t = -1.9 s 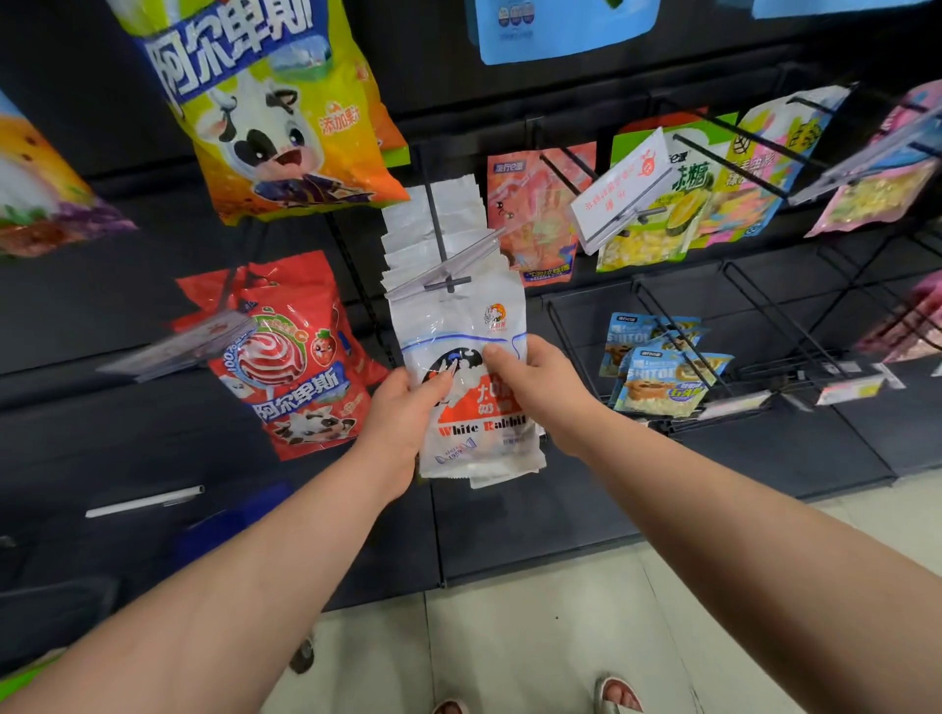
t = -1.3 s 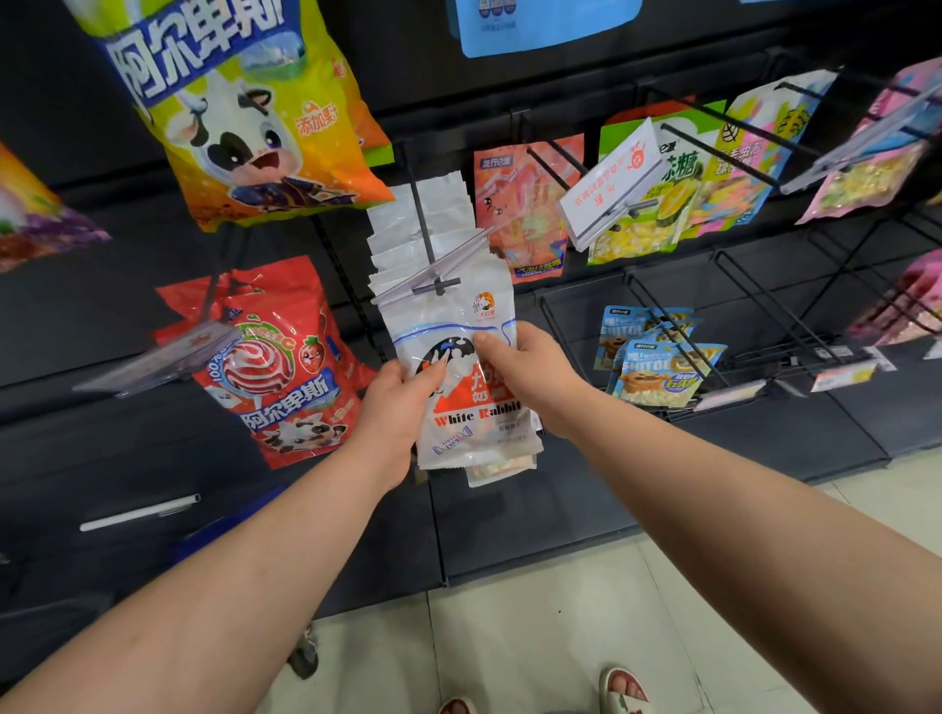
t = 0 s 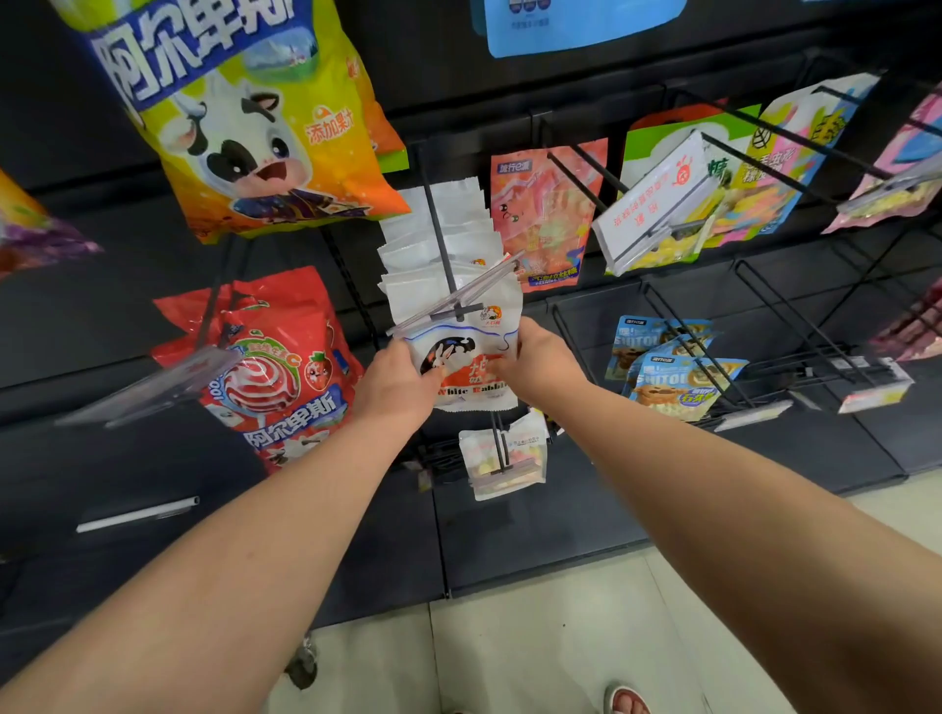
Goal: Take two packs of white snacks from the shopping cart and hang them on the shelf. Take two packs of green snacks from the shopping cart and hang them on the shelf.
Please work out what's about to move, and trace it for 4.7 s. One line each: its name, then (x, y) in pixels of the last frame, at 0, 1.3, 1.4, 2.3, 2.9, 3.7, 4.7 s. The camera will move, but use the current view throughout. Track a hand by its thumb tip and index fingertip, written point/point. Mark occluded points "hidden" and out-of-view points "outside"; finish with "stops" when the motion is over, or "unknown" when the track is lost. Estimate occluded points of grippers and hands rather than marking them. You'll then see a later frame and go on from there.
left hand: (453, 357)/(415, 363) outside outside outside outside outside outside
right hand: (488, 356)/(499, 335) outside/(164, 685) outside outside outside outside outside

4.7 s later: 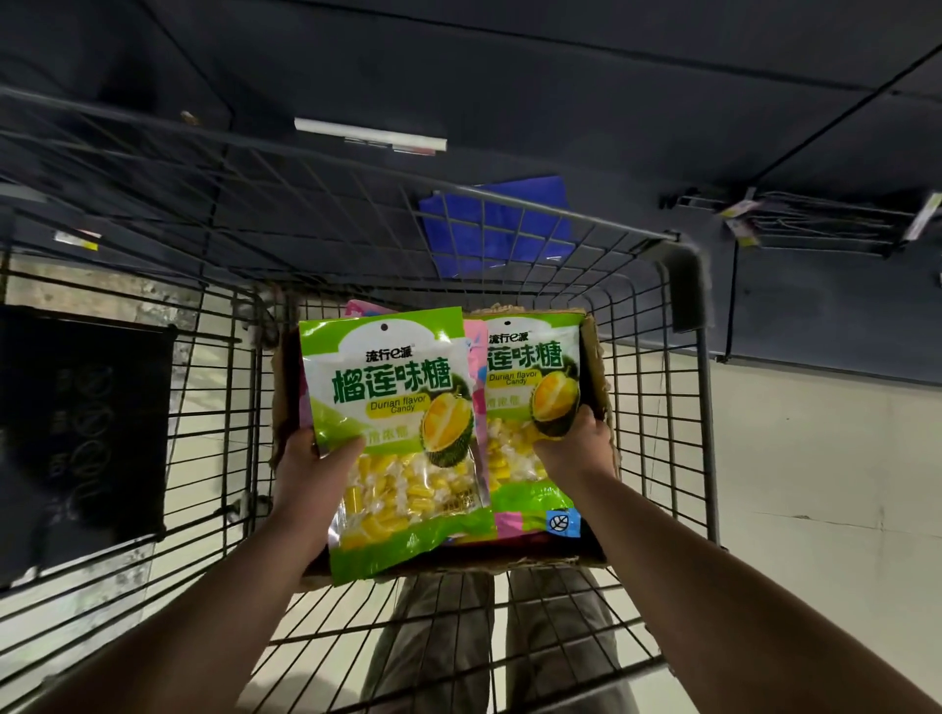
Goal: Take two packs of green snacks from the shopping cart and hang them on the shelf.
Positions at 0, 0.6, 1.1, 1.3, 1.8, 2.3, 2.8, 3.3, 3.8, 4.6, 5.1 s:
green durian candy pack: (397, 439) (393, 455) (440, 427) (529, 421) outside outside outside outside outside outside outside
green durian candy pack: (527, 412) (528, 458) outside hidden hidden hidden hidden hidden hidden hidden hidden
left hand: (365, 435)/(353, 426) (378, 462)/(355, 424) (423, 419)/(405, 400) (516, 404)/(493, 402) outside outside outside unknown
right hand: (533, 432)/(582, 411) (523, 447)/(544, 430) (631, 452)/(650, 421) (783, 486)/(809, 454) outside outside unknown

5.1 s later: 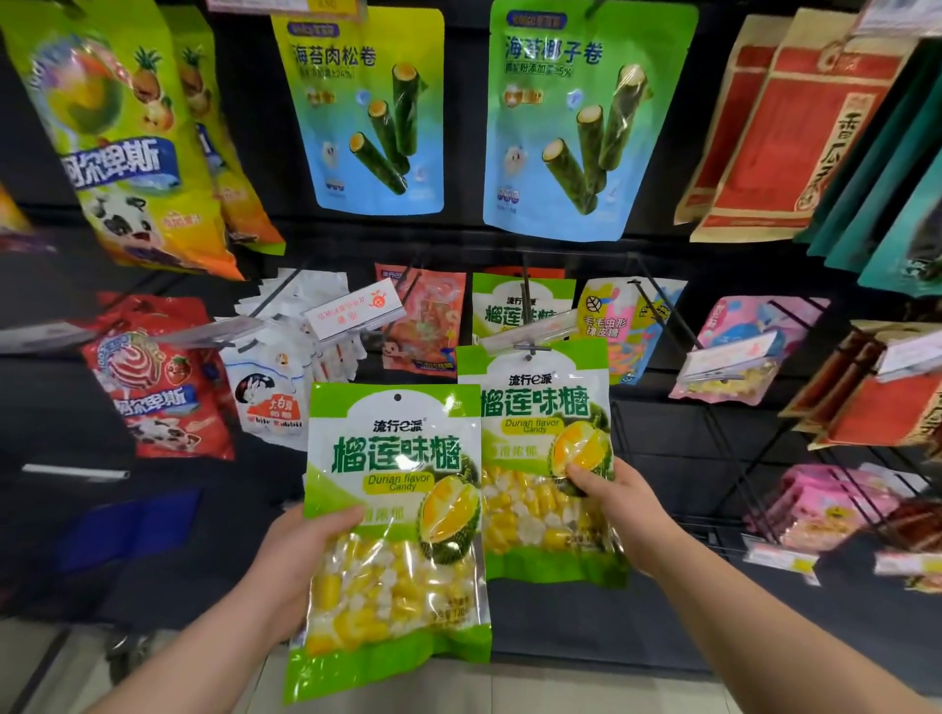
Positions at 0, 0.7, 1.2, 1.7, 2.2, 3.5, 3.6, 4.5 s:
green durian candy pack: (393, 530) (409, 511) (481, 499) (533, 467) (525, 450) (523, 452) (523, 444) (520, 386)
green durian candy pack: (542, 461) (535, 409) (538, 323) stops
left hand: (367, 515)/(372, 502) (374, 513)/(376, 495) (463, 498)/(446, 486) (499, 464)/(491, 454) (494, 443)/(486, 435) (494, 442)/(481, 437) (494, 435)/(476, 432) (491, 406)/(467, 405)
right hand: (565, 465)/(561, 460) (553, 433)/(561, 427) (538, 490)/(524, 501) (570, 489)/(570, 475) (561, 468)/(561, 458) (561, 468)/(560, 459) (559, 460)/(561, 452) (552, 420)/(568, 413)

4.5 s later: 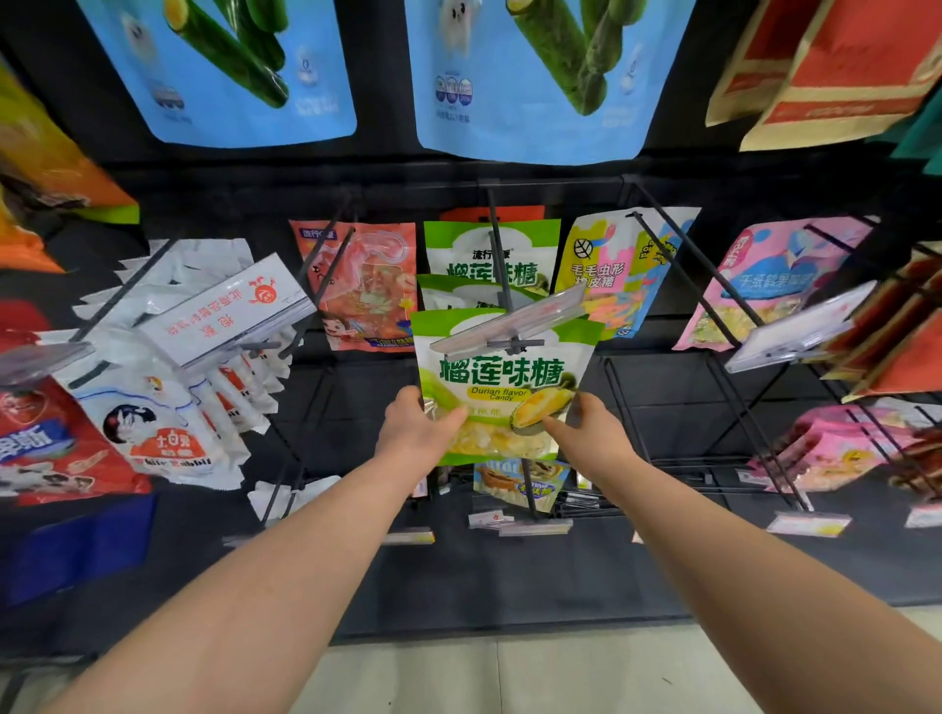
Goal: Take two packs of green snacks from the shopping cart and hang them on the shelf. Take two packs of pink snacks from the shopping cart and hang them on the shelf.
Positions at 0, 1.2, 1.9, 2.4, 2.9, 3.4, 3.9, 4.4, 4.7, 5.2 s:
left hand: (464, 404)/(434, 403) outside unknown
right hand: (545, 414)/(564, 398) (167, 683)/(146, 581) outside outside outside outside outside outside outside outside

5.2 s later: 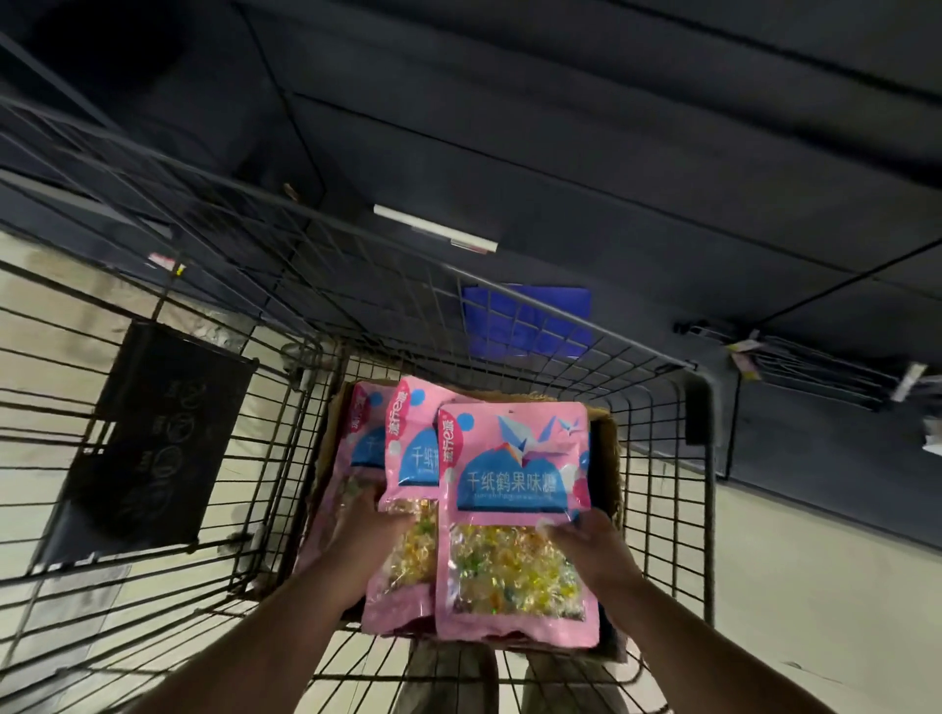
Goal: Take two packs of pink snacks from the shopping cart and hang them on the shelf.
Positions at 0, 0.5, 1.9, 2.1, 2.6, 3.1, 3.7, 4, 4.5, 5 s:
pink fruit candy pack: (515, 523) (618, 516) outside outside hidden hidden hidden hidden outside outside
pink fruit candy pack: (412, 508) (464, 459) outside outside outside outside outside outside outside outside
left hand: (417, 515)/(400, 482) (477, 478)/(461, 437) outside outside outside outside unknown
right hand: (541, 525)/(549, 538) (666, 548)/(656, 533) outside outside unknown

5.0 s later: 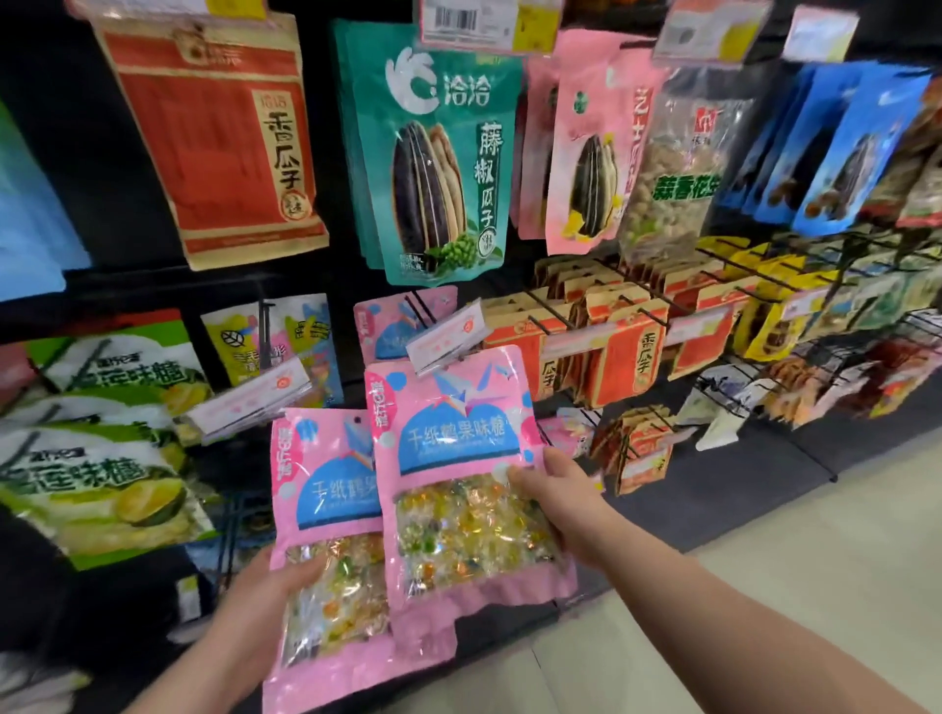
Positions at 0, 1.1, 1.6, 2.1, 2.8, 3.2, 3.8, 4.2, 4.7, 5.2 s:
pink fruit candy pack: (465, 489) (483, 460) (483, 459) (463, 424) (441, 388) (412, 332) stops
pink fruit candy pack: (339, 555) (346, 546) (352, 545) (342, 564) (366, 544) (422, 509) (473, 466) (469, 465) (456, 436) (436, 397)
left hand: (332, 563)/(335, 537) (337, 560)/(331, 527) (339, 562)/(334, 531) (317, 589)/(318, 559) (358, 578)/(338, 549) (398, 545)/(389, 520) (438, 496)/(433, 477) (436, 494)/(427, 476) (426, 464)/(416, 453) (409, 421)/(397, 410)
right hand: (505, 474)/(504, 462) (510, 453)/(511, 447) (514, 449)/(510, 445) (492, 417)/(494, 410) (459, 391)/(473, 386) (481, 420)/(469, 442) (504, 445)/(502, 430) (500, 441)/(498, 428) (484, 417)/(489, 416) (461, 388)/(475, 394)

